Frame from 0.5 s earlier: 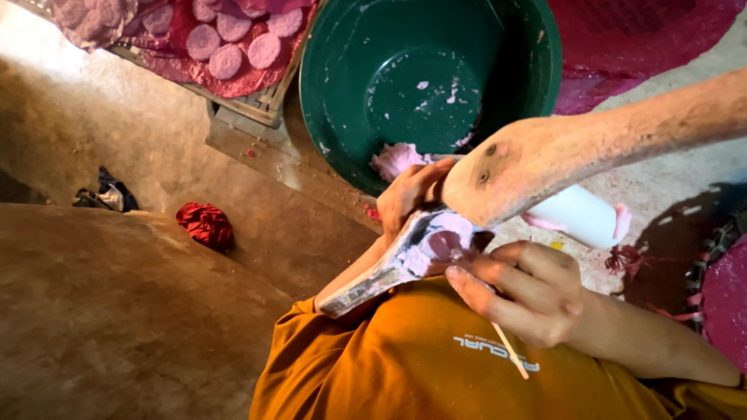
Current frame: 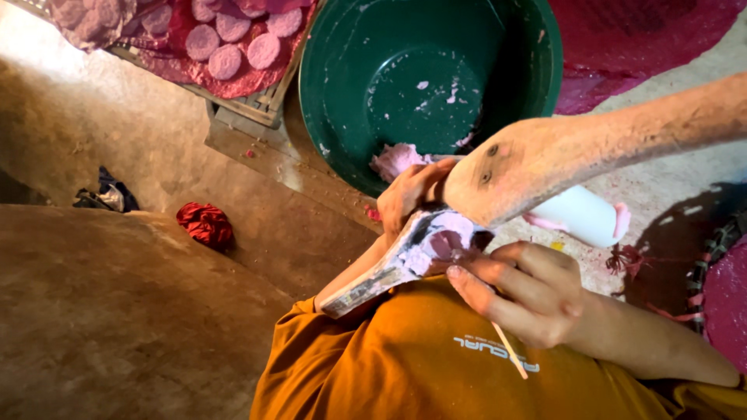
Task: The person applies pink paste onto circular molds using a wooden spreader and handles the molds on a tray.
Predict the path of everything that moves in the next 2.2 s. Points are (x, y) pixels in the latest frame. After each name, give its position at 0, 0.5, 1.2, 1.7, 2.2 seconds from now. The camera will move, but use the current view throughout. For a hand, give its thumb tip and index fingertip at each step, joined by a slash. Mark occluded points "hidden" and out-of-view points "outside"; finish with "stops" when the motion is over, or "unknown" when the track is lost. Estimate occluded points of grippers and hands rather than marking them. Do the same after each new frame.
hinged wooden mold press: (473, 204) (471, 206) (472, 206) (473, 204) (472, 179)
thin wooden stick: (510, 349) (507, 350) (504, 351) (493, 345) (486, 291)
white plastic pipe: (577, 216) (575, 218) (575, 218) (572, 214) (556, 174)
right hand: (463, 270)/(460, 267) (460, 276)/(459, 268) (459, 273)/(456, 268) (461, 266)/(453, 266) (468, 265)/(453, 239)

